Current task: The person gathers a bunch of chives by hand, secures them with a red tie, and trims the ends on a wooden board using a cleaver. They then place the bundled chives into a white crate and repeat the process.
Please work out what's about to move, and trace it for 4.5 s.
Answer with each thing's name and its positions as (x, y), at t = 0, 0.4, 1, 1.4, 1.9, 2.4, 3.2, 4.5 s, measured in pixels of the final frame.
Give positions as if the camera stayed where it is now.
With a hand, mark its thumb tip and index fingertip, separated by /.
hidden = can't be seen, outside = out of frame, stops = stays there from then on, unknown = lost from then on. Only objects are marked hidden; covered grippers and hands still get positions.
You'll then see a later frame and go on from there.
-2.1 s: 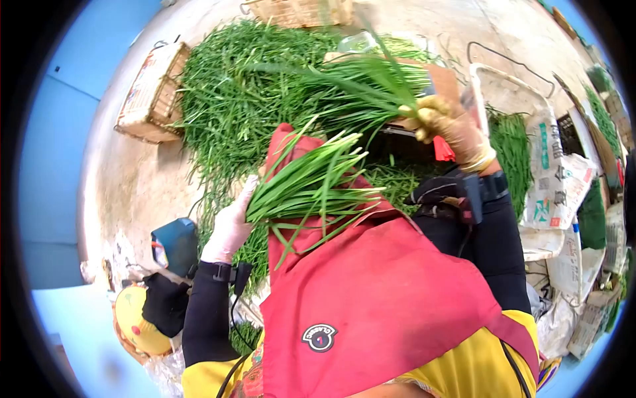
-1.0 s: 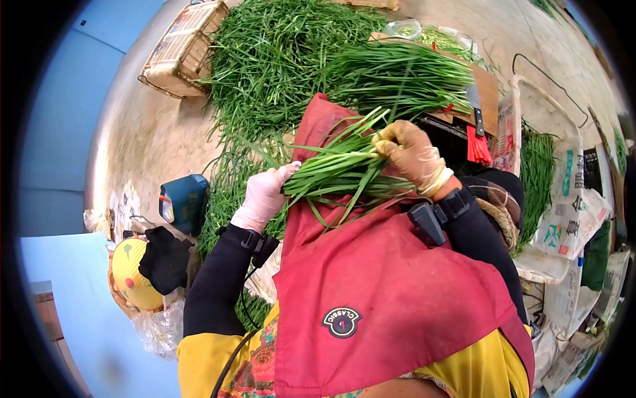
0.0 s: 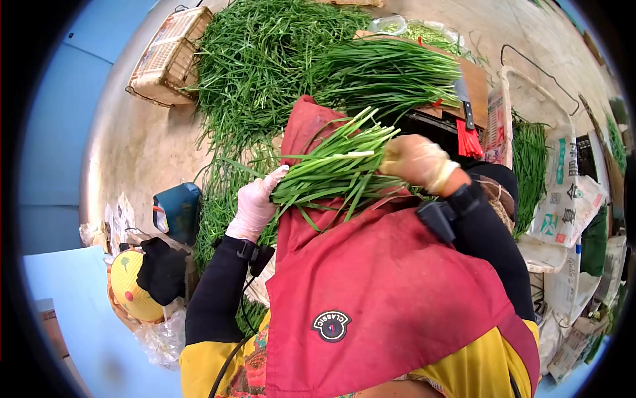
left hand: (279, 186)/(287, 164) (285, 185)/(288, 164) (287, 185)/(290, 159) (284, 186)/(289, 159) (284, 187)/(289, 162) (286, 187)/(285, 175) (272, 194)/(276, 188) (289, 239)/(287, 195)
right hand: (386, 165)/(394, 161) (420, 153)/(413, 137) (349, 154)/(347, 146) (346, 160)/(342, 150) (349, 153)/(351, 150) (366, 142)/(358, 134) (444, 139)/(435, 121) (378, 148)/(364, 141)

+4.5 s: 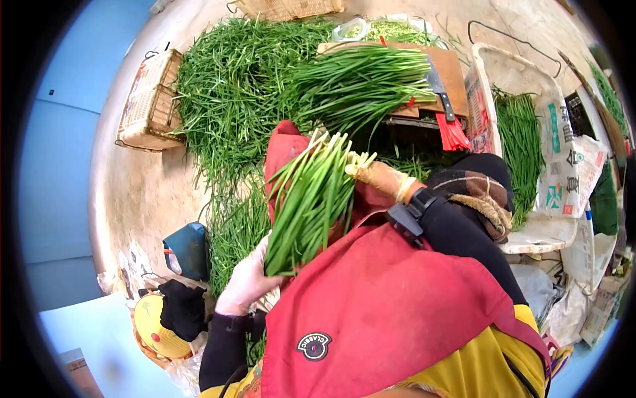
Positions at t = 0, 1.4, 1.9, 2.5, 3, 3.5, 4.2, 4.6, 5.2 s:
bunch of green chives: (308, 204) (385, 129) (370, 132) (353, 136) (354, 175) (337, 191) (347, 189) (371, 179) (313, 183)
left hand: (282, 273)/(272, 233) (358, 137)/(352, 123) unknown
right hand: (349, 171)/(338, 164) (423, 95)/(405, 54) unknown

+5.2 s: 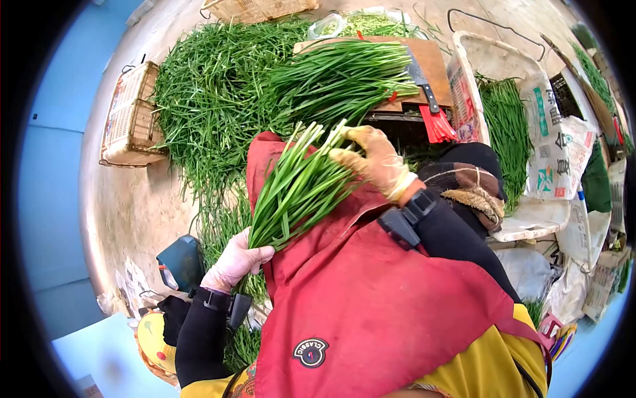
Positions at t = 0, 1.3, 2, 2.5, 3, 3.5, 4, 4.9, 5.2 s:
bunch of green chives: (298, 191) (300, 188) (301, 187) (300, 187) (293, 192) (295, 191) (293, 194) (304, 198) (308, 200)
left hand: (272, 249)/(274, 236) (274, 244)/(272, 233) (275, 245)/(275, 229) (274, 247)/(274, 230) (276, 246)/(273, 231) (270, 247)/(268, 233) (266, 247)/(266, 231) (281, 272)/(276, 229) (290, 276)/(295, 245)
right hand: (337, 152)/(343, 128) (393, 163)/(396, 159) (401, 143)/(401, 145) (378, 155)/(364, 145) (326, 185)/(340, 180) (391, 160)/(387, 140) (357, 132)/(355, 135) (345, 140)/(317, 134) (331, 144)/(306, 137)

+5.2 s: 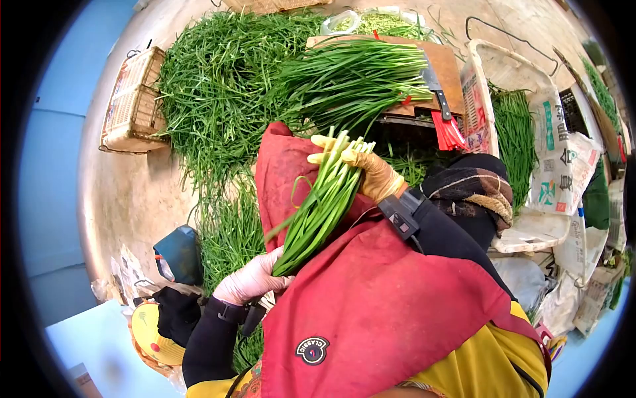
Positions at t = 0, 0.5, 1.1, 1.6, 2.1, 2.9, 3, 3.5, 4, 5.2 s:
bunch of green chives: (320, 204) (315, 214) (419, 170) (432, 185) (440, 125) (434, 126) (442, 133) (400, 174) (358, 189) (388, 158)
single chive leaf: hidden hidden hidden hidden hidden (374, 178) (371, 181) (300, 214) hidden hidden
left hand: (297, 279)/(302, 247) (289, 198)/(277, 183) (234, 154)/(212, 109) (458, 152)/(432, 30) (263, 58)/(272, 34) (349, 164)/(354, 153) (347, 177)/(352, 158) (255, 239)/(259, 230) (305, 213)/(306, 200) (404, 213)/(420, 182)
right hand: (349, 149)/(321, 138) (363, 136)/(347, 125) (493, 117)/(487, 102) (482, 110)/(468, 109) (561, 119)/(553, 115) (559, 126)/(549, 118) (556, 125)/(547, 118) (437, 133)/(436, 125) (362, 161)/(364, 154) (453, 138)/(452, 131)

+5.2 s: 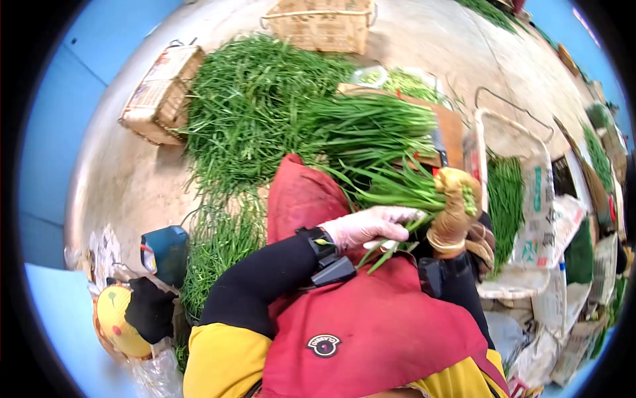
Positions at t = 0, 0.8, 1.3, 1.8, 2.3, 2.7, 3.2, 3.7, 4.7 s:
bunch of green chives: (402, 187) (449, 198) (409, 201) (407, 201) (440, 213) (453, 207) (402, 117) (393, 118) (397, 119)
left hand: (407, 233)/(420, 215) (263, 176)/(265, 140) (121, 254)/(118, 249) (145, 295)/(139, 287) (305, 208)/(328, 137) (456, 237)/(460, 191) (382, 136)/(390, 119) (400, 128)/(405, 96) (405, 140)/(408, 109)
right hand: (451, 177)/(451, 173) (484, 168)/(484, 165) (486, 156)/(477, 157) (488, 162)/(477, 161) (501, 172)/(488, 166) (504, 156)/(492, 149) (512, 150)/(507, 141) (453, 134)/(448, 133) (420, 146)/(422, 150)

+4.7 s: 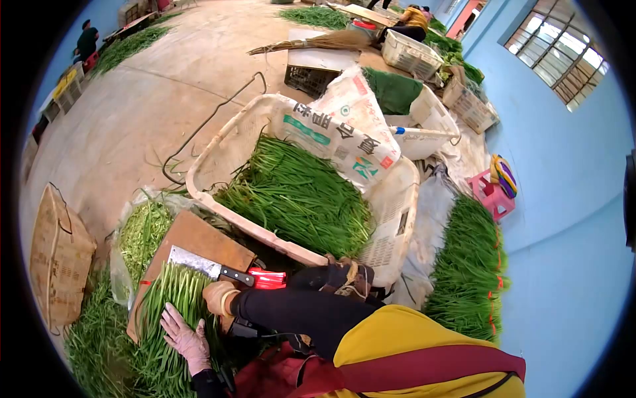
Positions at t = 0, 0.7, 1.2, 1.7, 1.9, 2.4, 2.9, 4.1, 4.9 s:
bunch of green chives: (177, 323) (179, 327) (174, 333) (169, 332) (166, 332) (165, 326) (158, 328) (155, 333) (156, 337)
stack of aligned chives: (177, 323) (177, 323) (169, 338) (164, 337) (161, 337) (162, 330) (150, 331) (145, 336) (148, 340)
red tie strip: (145, 284) (145, 284) (209, 314) (204, 327) (202, 325) (207, 313) (196, 329) (179, 310) hidden
left hand: (201, 319)/(167, 303) (205, 322)/(166, 304) (213, 329)/(163, 305) (195, 329)/(159, 302) (191, 329)/(154, 299) (190, 327)/(155, 294) (189, 330)/(150, 296) (180, 314)/(145, 292) (181, 314)/(148, 304)
right hand: (211, 303)/(216, 299) (208, 252)/(213, 266) (217, 320)/(213, 312) (211, 326)/(210, 323) (209, 327)/(209, 325) (197, 312)/(197, 311) (201, 331)/(201, 330) (147, 285)/(144, 278) (149, 297)/(154, 294)

